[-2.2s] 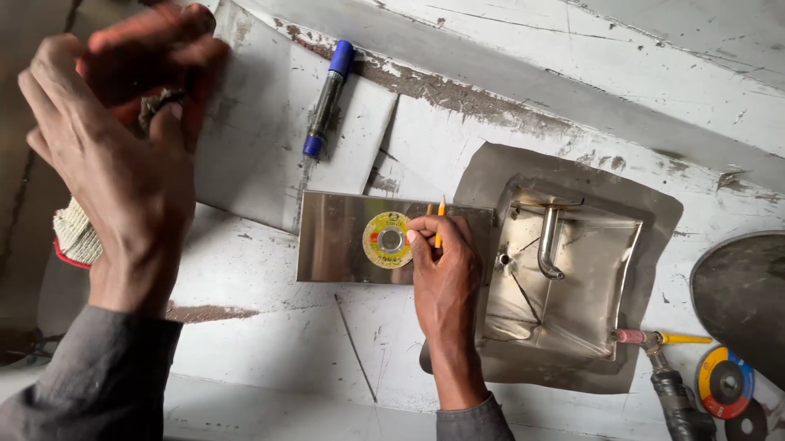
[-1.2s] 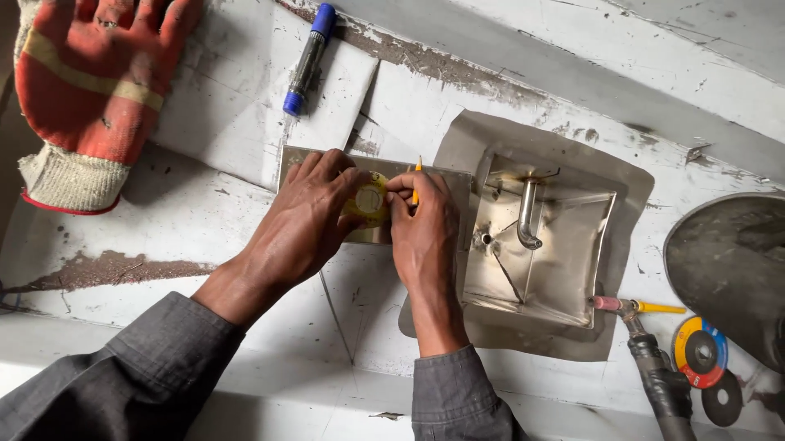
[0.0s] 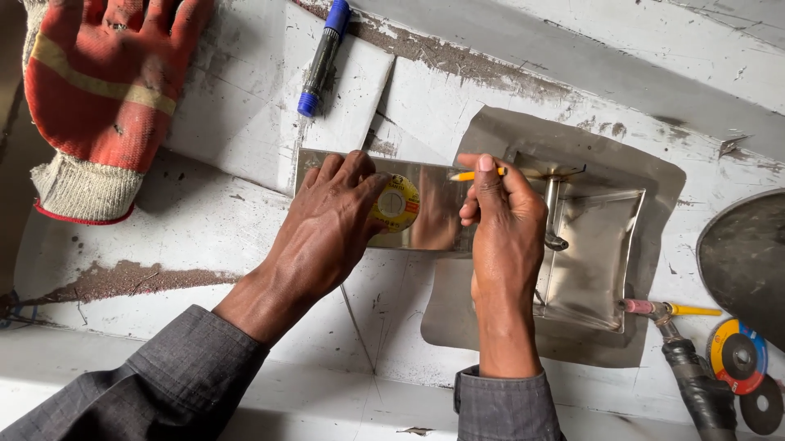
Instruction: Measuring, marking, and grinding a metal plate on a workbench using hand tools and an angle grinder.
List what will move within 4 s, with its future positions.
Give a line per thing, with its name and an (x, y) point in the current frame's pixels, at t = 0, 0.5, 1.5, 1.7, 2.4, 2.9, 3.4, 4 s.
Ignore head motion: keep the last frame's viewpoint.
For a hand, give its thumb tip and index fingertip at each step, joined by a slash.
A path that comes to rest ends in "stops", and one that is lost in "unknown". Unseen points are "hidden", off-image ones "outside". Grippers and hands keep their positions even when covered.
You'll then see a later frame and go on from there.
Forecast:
short yellow pencil: (477, 174) (475, 179) (475, 178) (475, 177) (408, 157) (419, 160) (432, 177) (441, 206)
left hand: (380, 226)/(389, 190) (381, 227)/(387, 192) (383, 226)/(388, 195) (385, 227)/(388, 194) (378, 224)/(383, 206) stops
right hand: (486, 163)/(467, 160) (486, 162)/(462, 168) (488, 164)/(463, 168) (487, 164)/(462, 168) (406, 141)/(393, 158) (416, 143)/(404, 162) (430, 165)/(415, 171) (440, 200)/(425, 196)

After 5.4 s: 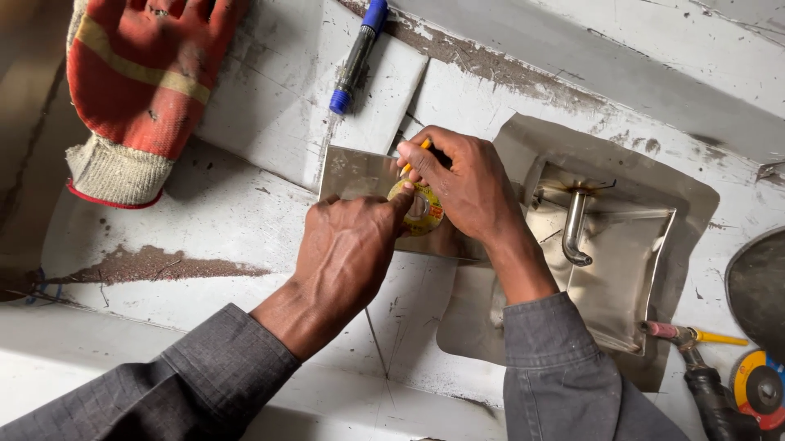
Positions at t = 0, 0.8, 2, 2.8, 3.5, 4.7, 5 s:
short yellow pencil: (416, 157) (448, 168) (447, 236) (456, 234) (456, 233) (433, 244) (464, 229)
right hand: (403, 140)/(398, 160) (440, 155)/(431, 172) (439, 224)/(426, 227) (447, 224)/(437, 225) (447, 223)/(438, 223) (421, 237)/(413, 237) (457, 221)/(447, 224)

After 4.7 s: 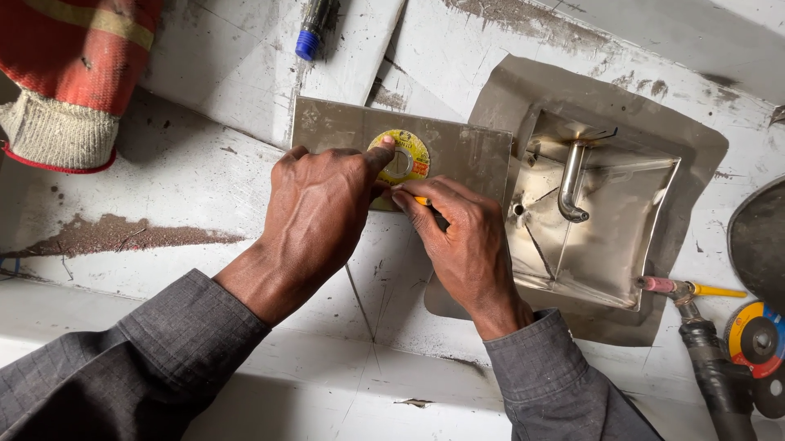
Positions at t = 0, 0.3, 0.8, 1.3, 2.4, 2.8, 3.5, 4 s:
short yellow pencil: (415, 198) (448, 182) (450, 157) (454, 134) (442, 175) (430, 179) (431, 190) hidden
left hand: (378, 188)/(390, 155) (377, 187)/(390, 155) (376, 188)/(388, 157) (375, 191)/(387, 160) (374, 190)/(381, 167) (376, 186)/(384, 170) (393, 157)/(413, 166) (390, 161)/(410, 151)
right hand: (400, 191)/(392, 192) (440, 173)/(430, 177) (439, 148)/(429, 143) (442, 124)/(433, 129) (432, 164)/(424, 170) (420, 178)/(409, 164) (420, 195)/(409, 171) (323, 223)/(327, 172)

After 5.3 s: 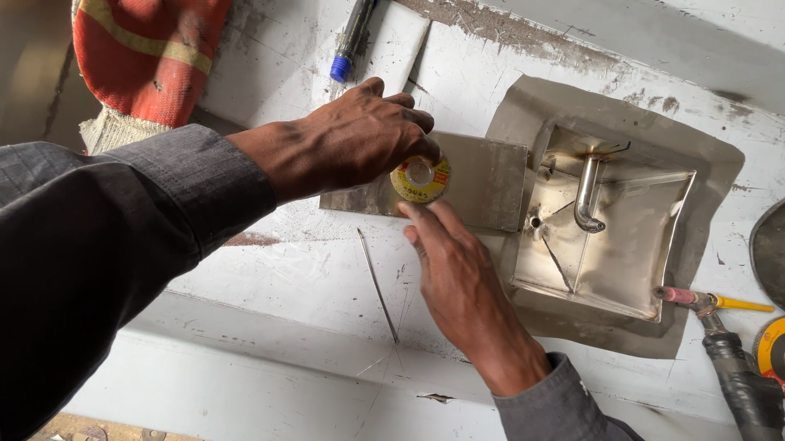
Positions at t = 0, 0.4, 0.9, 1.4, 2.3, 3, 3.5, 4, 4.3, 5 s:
short yellow pencil: hidden hidden hidden hidden hidden hidden (451, 183) (444, 187) (440, 186) (384, 134)
left hand: (418, 164)/(438, 164) (417, 171)/(431, 162) (407, 168)/(425, 161) (415, 163)/(428, 159) (411, 173)/(433, 161) (415, 168)/(433, 162) (421, 162)/(430, 167) (399, 255)/(414, 211) (405, 271)/(417, 201) (388, 270)/(409, 204)
right hand: (419, 237)/(397, 205) (361, 222)/(363, 177) (349, 187)/(358, 163) (359, 203)/(360, 183) (429, 242)/(408, 206) (435, 221)/(405, 206) (429, 192)/(436, 172) (427, 189)/(431, 178) (427, 188)/(430, 172) (372, 124)/(372, 131)

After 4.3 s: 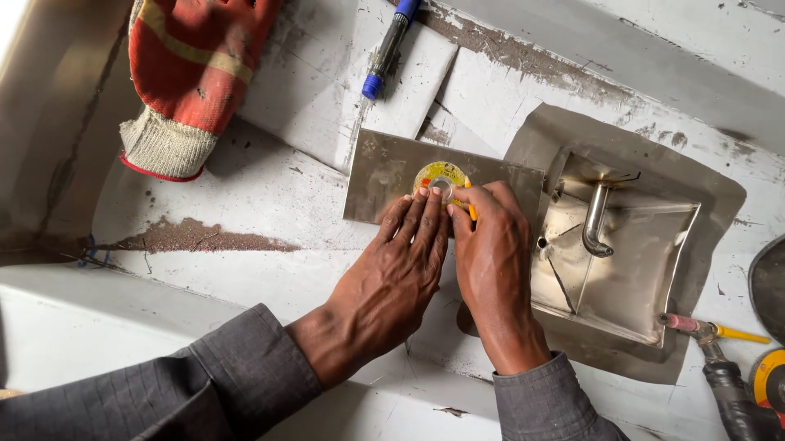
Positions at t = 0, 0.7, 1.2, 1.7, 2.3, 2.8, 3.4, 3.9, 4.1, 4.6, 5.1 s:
small yellow grinding disc: (442, 185) (438, 193) (436, 190) (444, 192) (440, 192) (443, 190) (443, 188) (441, 186) (439, 192) (441, 196) (366, 107)
short yellow pencil: (465, 207) (423, 155) (418, 155) (433, 145) (428, 148) (453, 144) (489, 188) (524, 202) (517, 273) (507, 291) (507, 295)
left hand: (428, 286)/(443, 220) (411, 285)/(436, 222) (418, 287)/(433, 222) (424, 290)/(435, 221) (432, 280)/(444, 207) (431, 281)/(445, 208) (431, 277)/(446, 205) (429, 270)/(446, 211) (420, 251)/(443, 214) (448, 222)/(455, 163) (396, 142)/(379, 91)
right hand: (452, 208)/(456, 193) (410, 146)/(407, 152) (404, 148)/(404, 157) (424, 139)/(423, 149) (413, 145)/(414, 162) (444, 141)/(448, 153) (483, 189)/(475, 181) (524, 213)/(506, 196) (524, 284)/(502, 261) (518, 304)/(498, 288) (515, 309)/(498, 294)

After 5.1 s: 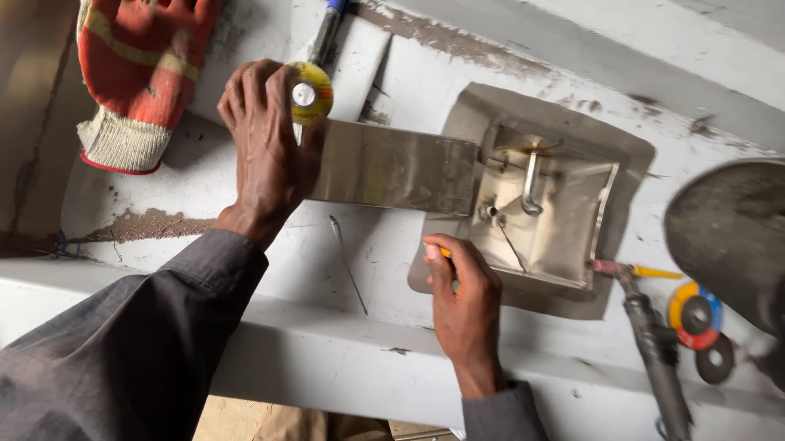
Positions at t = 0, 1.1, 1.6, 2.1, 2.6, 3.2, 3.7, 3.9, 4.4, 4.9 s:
small yellow grinding disc: (304, 94) (243, 136) stops
short yellow pencil: (440, 250) (390, 291) (319, 160) (271, 131) (266, 105) stops
left hand: (322, 121)/(300, 78) (376, 291)/(374, 284) (303, 118)/(319, 136) (259, 100)/(235, 88) (400, 167)/(410, 161) outside outside outside unknown
right hand: (434, 254)/(424, 245) (397, 348)/(407, 317) (359, 378)/(376, 360) (581, 437)/(571, 421) outside outside outside outside unknown

